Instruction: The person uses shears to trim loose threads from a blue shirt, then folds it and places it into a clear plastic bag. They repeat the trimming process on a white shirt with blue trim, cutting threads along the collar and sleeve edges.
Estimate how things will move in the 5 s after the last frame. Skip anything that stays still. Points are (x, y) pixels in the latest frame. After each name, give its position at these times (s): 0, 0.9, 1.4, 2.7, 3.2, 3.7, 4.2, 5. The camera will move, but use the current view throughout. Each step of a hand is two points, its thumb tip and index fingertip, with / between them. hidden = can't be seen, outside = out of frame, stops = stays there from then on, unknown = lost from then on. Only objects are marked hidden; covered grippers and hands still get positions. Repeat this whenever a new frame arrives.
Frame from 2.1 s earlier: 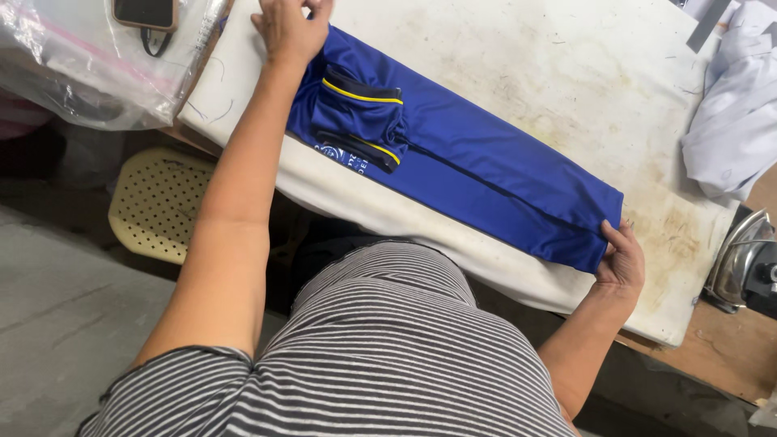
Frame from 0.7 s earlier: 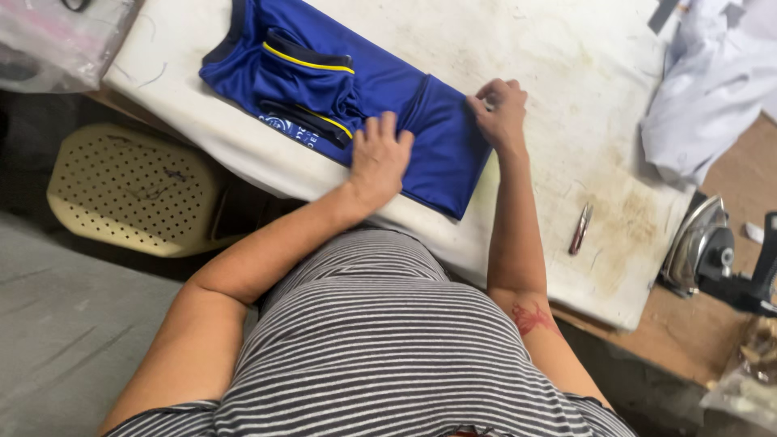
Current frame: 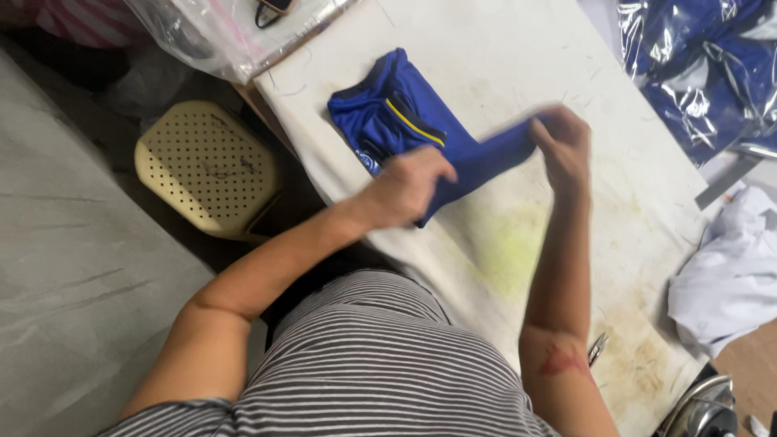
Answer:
blue shirt: (425, 140) (510, 95) (491, 138) stops
red-handled thread shears: (596, 350) (596, 350) (596, 350) (537, 238) (484, 173) (490, 181) (477, 173) (586, 312)
left hand: (427, 180)/(444, 179) (449, 103)/(463, 100) (440, 127)/(434, 126) (462, 159)/(459, 157) (461, 151)/(453, 152) (461, 161)/(457, 159) (456, 156)/(453, 154) (411, 125)/(399, 114)
right hand: (523, 120)/(526, 117) (545, 156)/(563, 148) (504, 184)/(504, 197) (519, 242)/(525, 240) (465, 179)/(479, 186) (471, 189)/(485, 194) (456, 175)/(470, 180) (570, 292)/(589, 299)

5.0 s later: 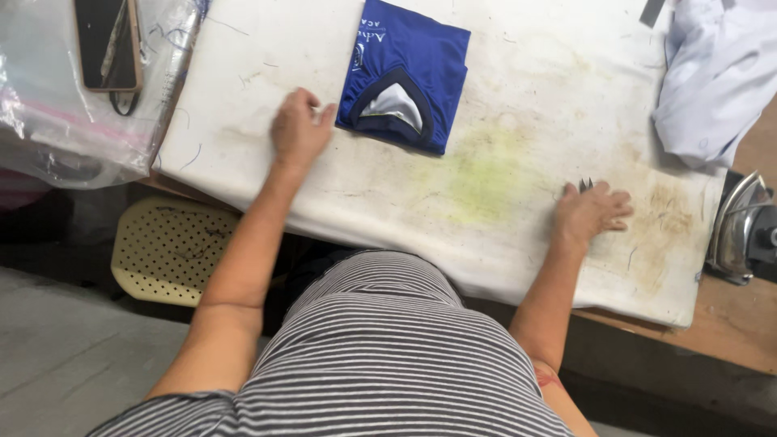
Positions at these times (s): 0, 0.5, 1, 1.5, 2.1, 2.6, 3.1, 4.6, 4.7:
blue shirt: (404, 76) (407, 74) (409, 75) (407, 77) (410, 70) (417, 74) (435, 77) (485, 143) (481, 141)
left hand: (329, 109)/(311, 106) (347, 107)/(343, 103) (358, 63)/(354, 68) (375, 44)/(365, 27) (192, 47)/(192, 27) outside outside unknown
right hand: (567, 175)/(588, 171) (453, 56)/(466, 75) (458, 61)/(467, 72) (452, 65)/(461, 72) (399, 82)/(397, 48) (464, 149)/(464, 137) (474, 100)/(493, 105) (529, 154)/(556, 144) (502, 133)/(519, 123)

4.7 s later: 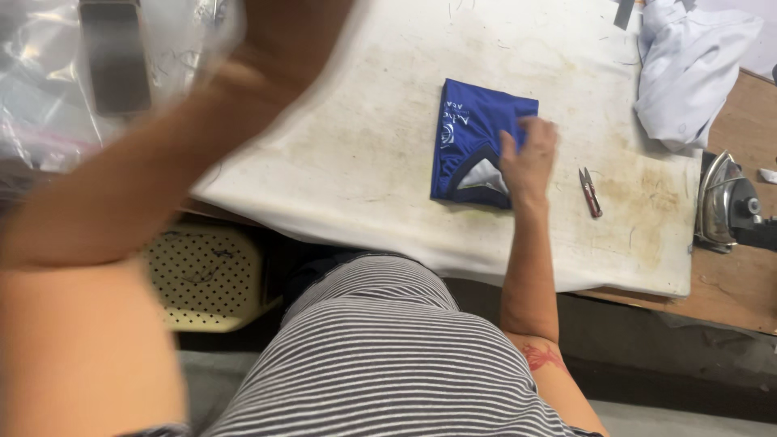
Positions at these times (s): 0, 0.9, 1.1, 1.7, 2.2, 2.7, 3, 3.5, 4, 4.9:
blue shirt: (483, 142) (482, 142) (481, 144) (492, 170) (488, 178) (490, 167) (490, 166) (479, 151) (469, 130) (467, 119)
clear plastic bag: (170, 49) (319, 67) (339, 69) (365, 67) (387, 62) (388, 61) (385, 62) (379, 71) (369, 40) (389, 33)
left hand: (332, 4)/outside (370, 169)/(387, 130) (395, 144)/(408, 120) (423, 145)/(433, 126) (443, 125)/(469, 86) (435, 109)/(458, 93) (432, 117)/(450, 101) (430, 114)/(457, 82) (420, 120)/(452, 92) (409, 126)/(406, 104)
right hand: (504, 133)/(519, 123) (537, 120)/(559, 104) (541, 104)/(526, 89) (557, 167)/(568, 153) (473, 158)/(472, 141) (471, 125)/(458, 117) (471, 133)/(470, 122) (457, 106)/(470, 93) (468, 67)/(499, 57) (478, 53)/(492, 60)

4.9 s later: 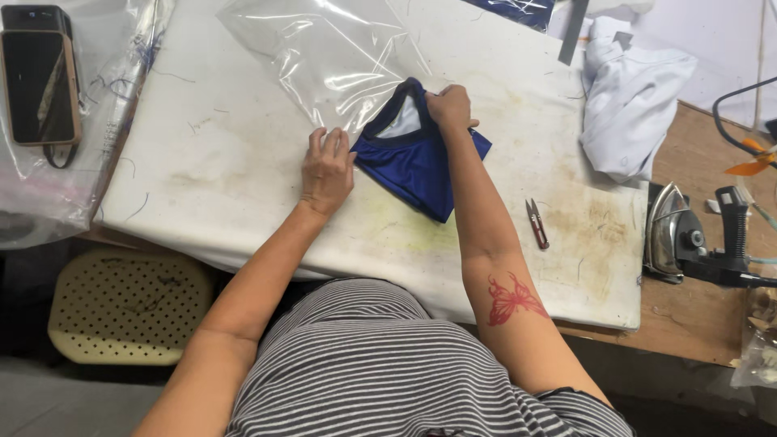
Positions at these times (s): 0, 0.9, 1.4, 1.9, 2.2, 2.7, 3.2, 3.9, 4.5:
blue shirt: (416, 149) (412, 127) (408, 145) (417, 169) (392, 108) (348, 79) (321, 65) (313, 50) (318, 65)
clear plastic bag: (328, 67) (315, 61) (345, 53) (384, 68) (364, 56) (340, 80) (322, 77) (326, 79) (334, 99)
left hand: (351, 157)/(346, 136) (348, 145)/(359, 118) (341, 135)/(315, 98) (349, 159)/(330, 104) (343, 149)/(314, 88) (314, 178)/(281, 126) (323, 179)/(283, 127) (290, 91)/(268, 44) (352, 124)/(347, 69)
right hand: (420, 87)/(435, 93) (360, 144)/(352, 129) (432, 103)/(444, 110) (396, 233)/(394, 199) (383, 168)/(375, 136) (365, 146)/(326, 124) (342, 142)/(309, 123) (328, 156)/(311, 122) (406, 142)/(437, 105)

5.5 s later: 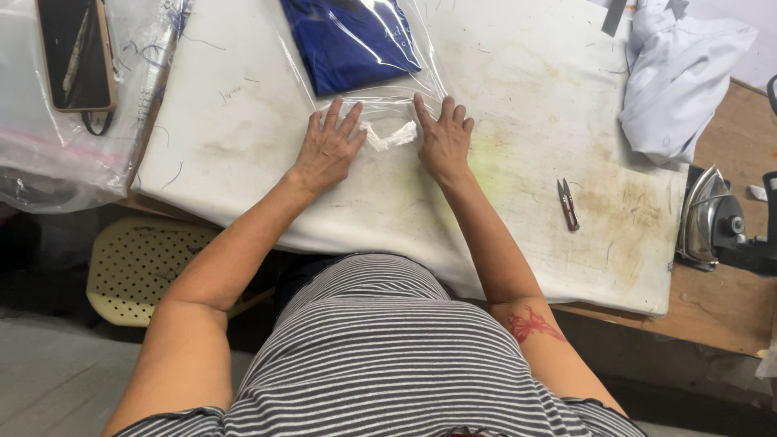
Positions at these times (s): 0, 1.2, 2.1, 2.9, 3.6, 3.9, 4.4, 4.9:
blue shirt: (350, 36) (350, 36) (364, 45) (396, 110) (396, 110) (395, 109) (393, 113) (390, 118)
clear plastic bag: (358, 61) (370, 75) (355, 72) (383, 134) (391, 130) (394, 126) (393, 113) (393, 118)
left hand: (343, 147)/(363, 129) (349, 118)/(357, 88) (339, 126)/(352, 77) (325, 177)/(355, 168) (322, 187)/(342, 170) (315, 169)/(337, 159) (325, 127)/(328, 154) (330, 137)/(311, 132)
right hand: (434, 135)/(418, 93) (353, 157)/(346, 150) (474, 264)/(478, 256) (512, 295)/(524, 298) (456, 208)/(448, 198) (451, 201)/(447, 191) (455, 141)/(451, 167) (433, 126)/(457, 94)

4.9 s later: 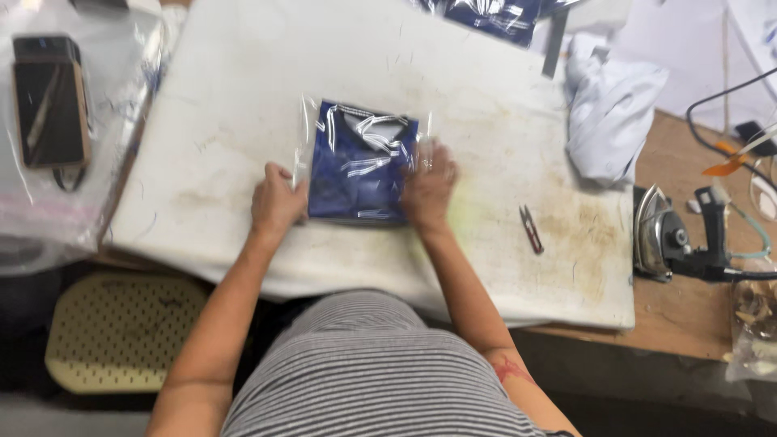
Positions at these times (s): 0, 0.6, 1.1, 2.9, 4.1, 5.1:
blue shirt: (362, 161) (355, 177) outside hidden hidden hidden
red-handled thread shears: (531, 229) (531, 229) (531, 229) hidden (392, 197) (365, 199)
clear plastic bag: (364, 161) (356, 177) outside hidden hidden hidden
white shirt with blue trim: hidden outside outside (544, 143) (419, 193) (418, 189)
left hand: (305, 182)/(287, 178) (282, 204)/(255, 183) outside (317, 125)/(323, 68) (342, 196)/(336, 195) (338, 189)/(334, 190)
right hand: (401, 167)/(421, 138) (378, 143)/(391, 141) (545, 42)/(567, 38) (646, 182)/(626, 182) (388, 200)/(383, 191) (365, 202)/(381, 198)

